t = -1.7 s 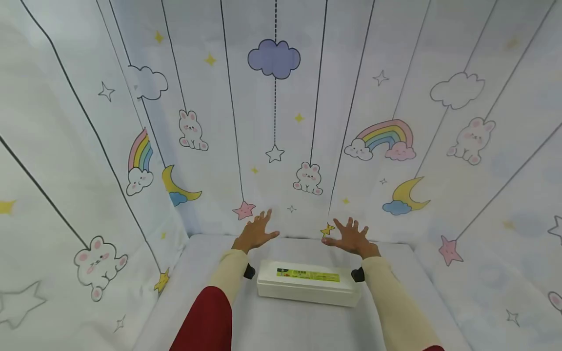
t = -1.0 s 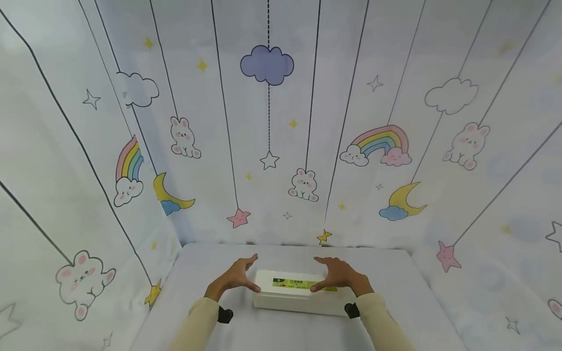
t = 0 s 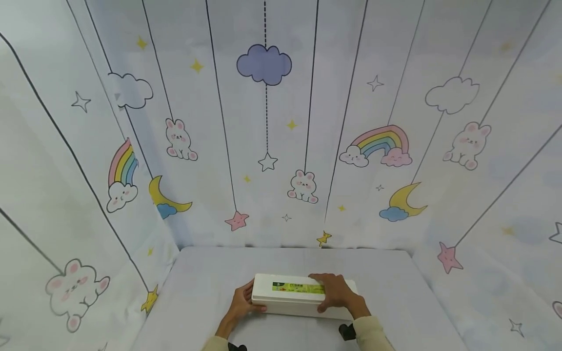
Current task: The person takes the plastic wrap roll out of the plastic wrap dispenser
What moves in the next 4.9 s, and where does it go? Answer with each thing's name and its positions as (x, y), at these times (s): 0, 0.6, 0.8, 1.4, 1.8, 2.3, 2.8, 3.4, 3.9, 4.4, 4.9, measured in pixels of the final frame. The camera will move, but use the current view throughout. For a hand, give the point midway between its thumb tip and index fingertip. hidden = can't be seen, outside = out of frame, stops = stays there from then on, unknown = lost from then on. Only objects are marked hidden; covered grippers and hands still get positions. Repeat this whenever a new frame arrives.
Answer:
white dispenser lid with green label: (304, 290) (304, 289) (304, 288) (305, 286) (306, 285) (308, 283) (310, 281) (312, 280) stops
right hand: (314, 295) (314, 294) (315, 294) (315, 292) (316, 290) (318, 289) (319, 287) (321, 286) stops

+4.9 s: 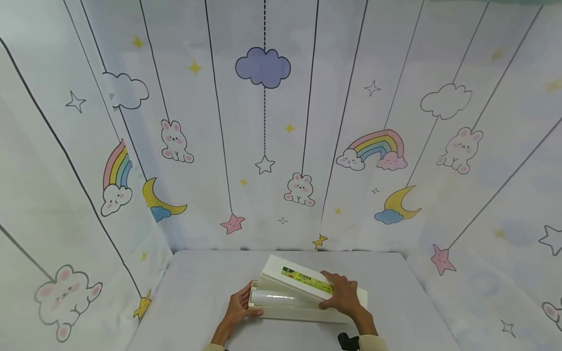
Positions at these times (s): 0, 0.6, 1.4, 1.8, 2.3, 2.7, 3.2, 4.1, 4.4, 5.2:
white dispenser lid with green label: (313, 283) (317, 282) (319, 281) (320, 282) (325, 282) (327, 282) (331, 282) stops
right hand: (321, 291) (324, 290) (327, 290) (328, 291) (333, 288) (334, 289) (337, 288) stops

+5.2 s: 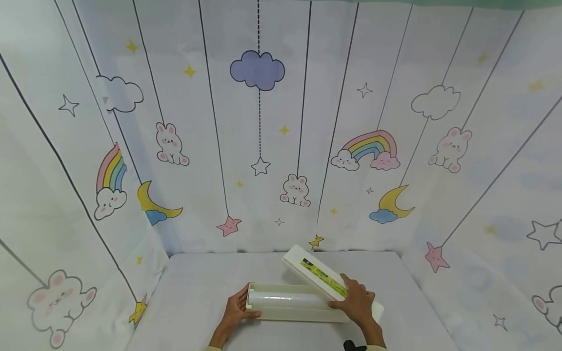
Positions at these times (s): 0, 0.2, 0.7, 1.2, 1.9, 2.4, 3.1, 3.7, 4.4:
white dispenser lid with green label: (331, 283) (332, 283) (334, 283) (335, 283) (337, 284) (339, 285) (345, 287) stops
right hand: (337, 289) (337, 289) (340, 290) (340, 289) (342, 291) (344, 294) (349, 295) stops

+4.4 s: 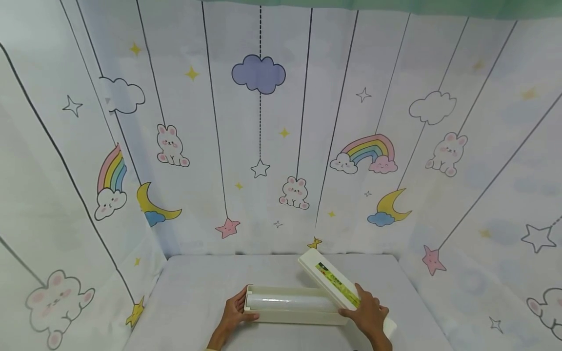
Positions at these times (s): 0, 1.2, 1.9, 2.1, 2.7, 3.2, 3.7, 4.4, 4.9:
white dispenser lid with green label: (345, 292) (350, 291) (352, 291) (352, 291) (353, 291) (355, 291) (357, 292) stops
right hand: (350, 299) (354, 299) (356, 300) (357, 300) (357, 300) (359, 300) (361, 299) stops

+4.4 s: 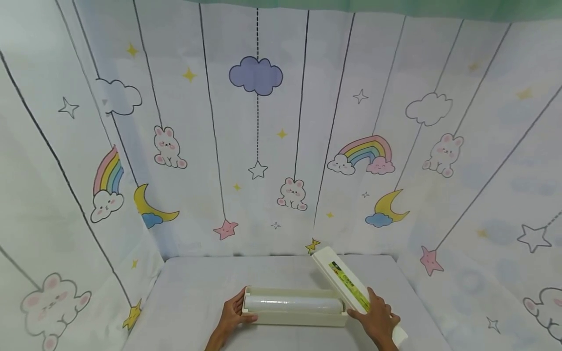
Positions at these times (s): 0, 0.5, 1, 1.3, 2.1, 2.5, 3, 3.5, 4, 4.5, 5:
white dispenser lid with green label: (357, 293) (359, 293) (361, 294) (363, 294) (367, 296) (369, 296) (370, 298) (374, 300) (375, 301) (376, 303) (378, 306)
right hand: (361, 302) (363, 302) (364, 302) (366, 303) (371, 305) (372, 306) (374, 307) (378, 310) (380, 312) (380, 315) (381, 317)

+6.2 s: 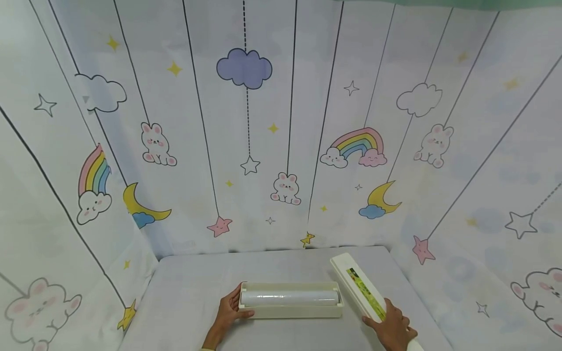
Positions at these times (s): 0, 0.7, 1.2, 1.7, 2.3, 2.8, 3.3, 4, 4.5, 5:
white dispenser lid with green label: (373, 301) (372, 306) (372, 307) (372, 309) (372, 312) (371, 314) (370, 315) (369, 315) (365, 312) (365, 312)
right hand: (376, 312) (375, 317) (376, 319) (374, 320) (375, 323) (374, 326) (373, 327) (373, 331) (371, 297) (341, 271)

